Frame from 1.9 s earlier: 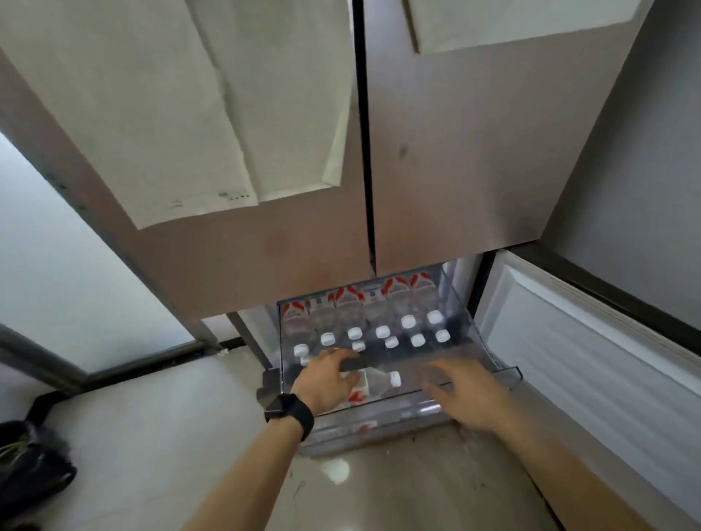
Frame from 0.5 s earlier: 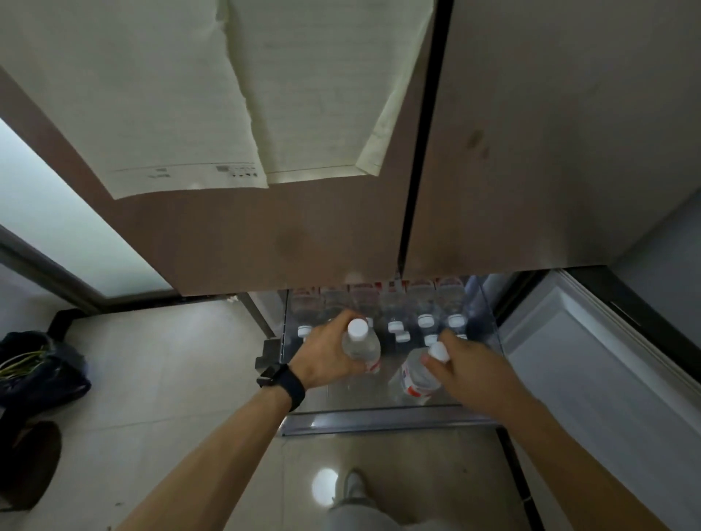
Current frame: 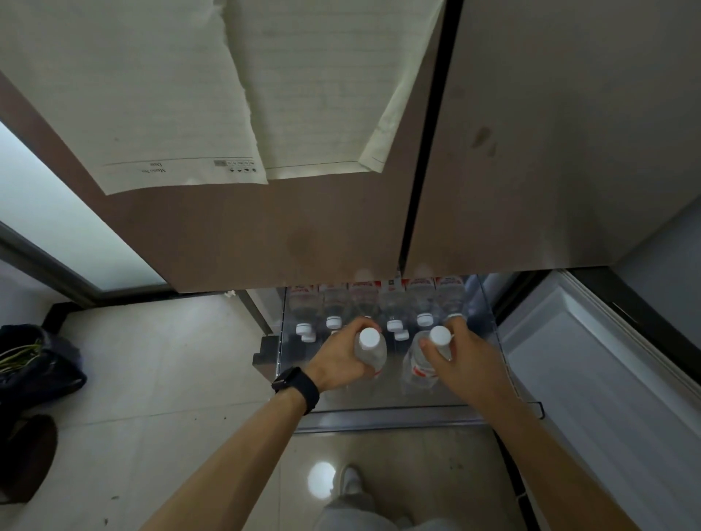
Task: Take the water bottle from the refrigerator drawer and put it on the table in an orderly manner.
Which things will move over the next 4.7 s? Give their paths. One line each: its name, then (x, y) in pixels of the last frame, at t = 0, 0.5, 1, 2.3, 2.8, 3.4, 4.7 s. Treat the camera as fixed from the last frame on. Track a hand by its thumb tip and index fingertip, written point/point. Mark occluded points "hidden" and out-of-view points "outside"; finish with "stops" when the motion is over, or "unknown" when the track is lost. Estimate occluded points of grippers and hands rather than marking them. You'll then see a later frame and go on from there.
right hand: (423, 339)/(442, 335) (401, 366)/(427, 326) (419, 370)/(438, 334) unknown

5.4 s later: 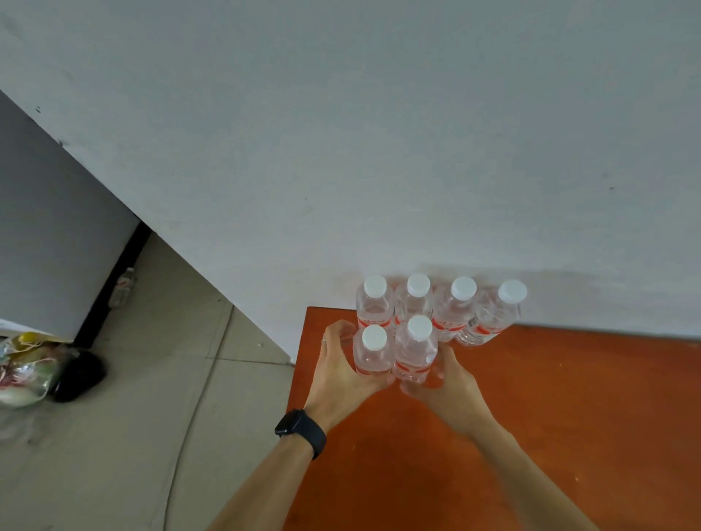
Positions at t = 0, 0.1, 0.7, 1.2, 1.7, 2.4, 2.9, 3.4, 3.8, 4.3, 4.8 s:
left hand: (400, 373)/(356, 321) (399, 381)/(349, 316) (390, 362)/(373, 331) (392, 374)/(374, 334) (398, 440)/(379, 386) unknown
right hand: (400, 383)/(422, 334) (398, 383)/(419, 338) (407, 371)/(414, 342) (413, 389)/(423, 335) (509, 504)/(504, 464) unknown

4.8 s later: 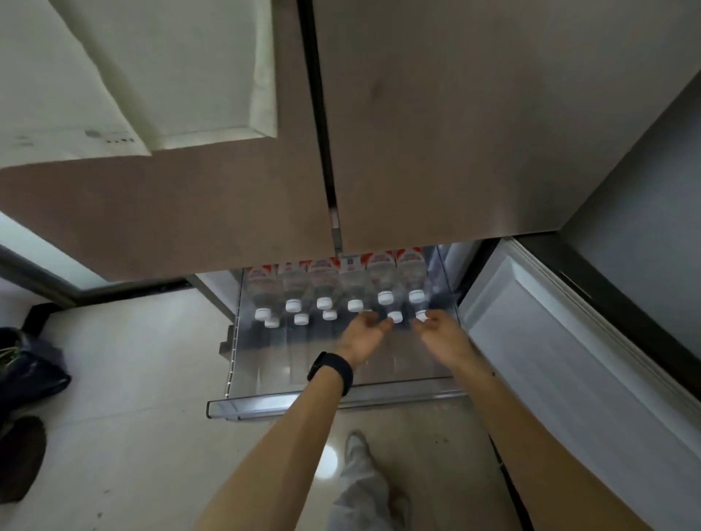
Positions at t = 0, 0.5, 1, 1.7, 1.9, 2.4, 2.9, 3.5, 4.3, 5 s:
clear water bottle with red label: (382, 275) (382, 275) (376, 282) (372, 337) (365, 334) (360, 337) (349, 334) outside hidden hidden
clear water bottle with red label: (413, 273) (414, 280) (440, 290) (404, 345) (396, 339) (398, 338) (409, 333) (170, 492) hidden hidden
left hand: (392, 319)/(382, 316) (387, 283)/(398, 291) (376, 290)/(359, 301) (376, 328)/(365, 314) (369, 328)/(360, 316) (380, 360)/(360, 303) (368, 359)/(349, 317) outside unknown
right hand: (412, 318)/(415, 329) (414, 277)/(407, 284) (454, 303)/(465, 308) (406, 335)/(408, 324) (392, 331)/(398, 320) (378, 362)/(395, 299) (390, 356)/(401, 315) outside/(138, 474) unknown

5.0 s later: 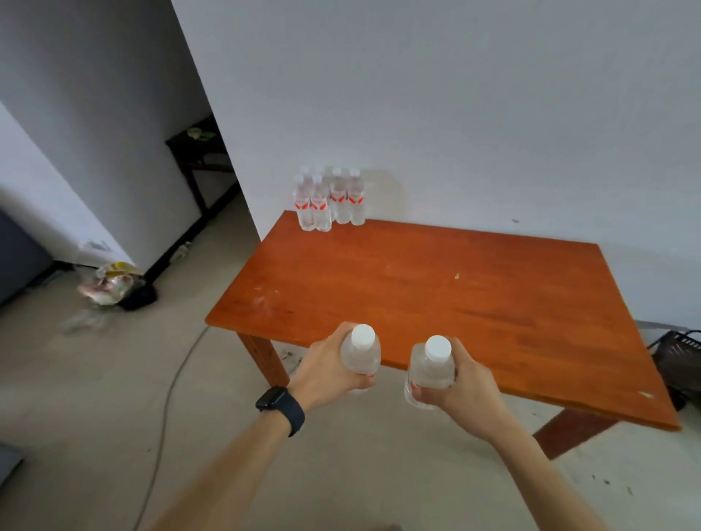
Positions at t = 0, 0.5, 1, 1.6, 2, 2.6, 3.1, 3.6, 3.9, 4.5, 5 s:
clear water bottle with red label: (360, 355) (349, 289) (341, 245) (348, 222) (348, 216) (340, 214) (338, 212) (334, 206) (334, 206) hidden hidden
clear water bottle with red label: (429, 372) (386, 282) (354, 228) (357, 198) (358, 201) (354, 200) (351, 200) (350, 193) (350, 193) hidden hidden
left hand: (378, 379)/(366, 334) (359, 283)/(351, 257) (340, 232)/(338, 214) (347, 207)/(345, 193) (347, 197)/(346, 181) (340, 184)/(340, 177) (337, 184)/(334, 178) (349, 178)/(351, 173) (405, 199)/(411, 196) (696, 415)/outside unknown
right hand: (413, 393)/(429, 353) (381, 294)/(388, 270) (347, 237)/(359, 222) (351, 208)/(359, 196) (347, 210)/(364, 196) (345, 207)/(359, 197) (342, 205)/(358, 198) (371, 197)/(379, 190) (429, 212)/(436, 207) outside unknown

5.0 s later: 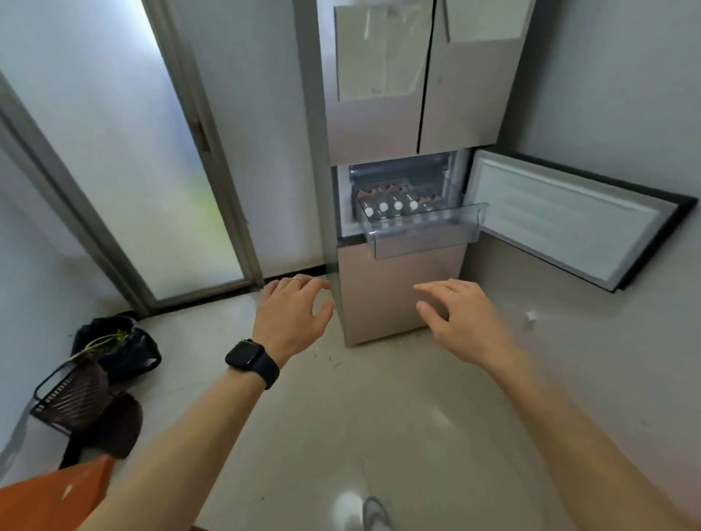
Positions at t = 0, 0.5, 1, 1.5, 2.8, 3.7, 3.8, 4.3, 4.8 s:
clear water bottle with red label: (393, 199) (393, 199) (393, 199) (393, 199) (417, 193) (415, 203) (414, 203) (399, 191) (317, 239)
clear water bottle with red label: (407, 199) (407, 199) (407, 199) (410, 200) (437, 195) (429, 203) (429, 205) (426, 205) (342, 230)
left hand: (332, 299)/(327, 284) (402, 209)/(400, 203) (410, 203)/(405, 201) (404, 202)/(402, 208) (417, 175)/(407, 179) (431, 199)/(415, 191) (429, 199)/(415, 193) (415, 187)/(398, 179) (347, 230)/(317, 220)
right hand: (421, 303)/(415, 289) (460, 201)/(457, 197) (448, 198)/(445, 198) (417, 199)/(416, 200) (445, 174)/(452, 173) (426, 198)/(425, 189) (426, 199)/(426, 192) (424, 201)/(423, 189) (353, 226)/(337, 207)

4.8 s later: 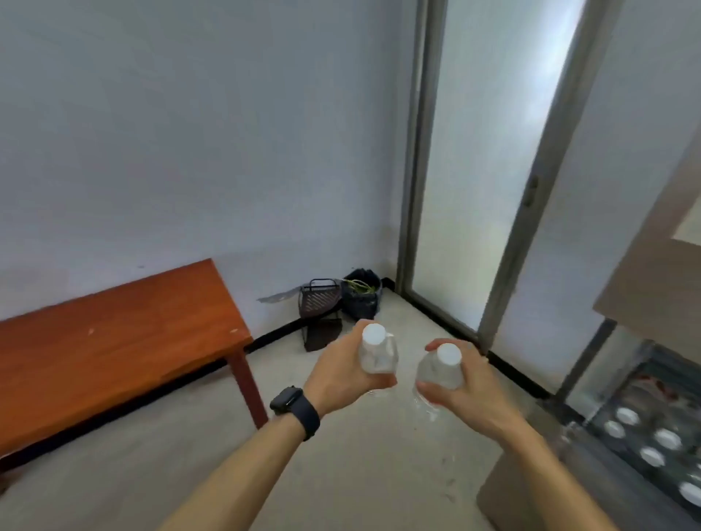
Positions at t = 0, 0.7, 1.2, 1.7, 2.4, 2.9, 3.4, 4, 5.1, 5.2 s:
clear water bottle with red label: (378, 355) outside outside outside outside outside outside outside outside outside
clear water bottle with red label: (438, 378) outside outside outside outside outside outside outside stops
left hand: (398, 380)/(382, 337) outside outside outside outside outside outside outside outside outside
right hand: (417, 385)/(429, 349) outside outside outside outside outside outside outside outside outside

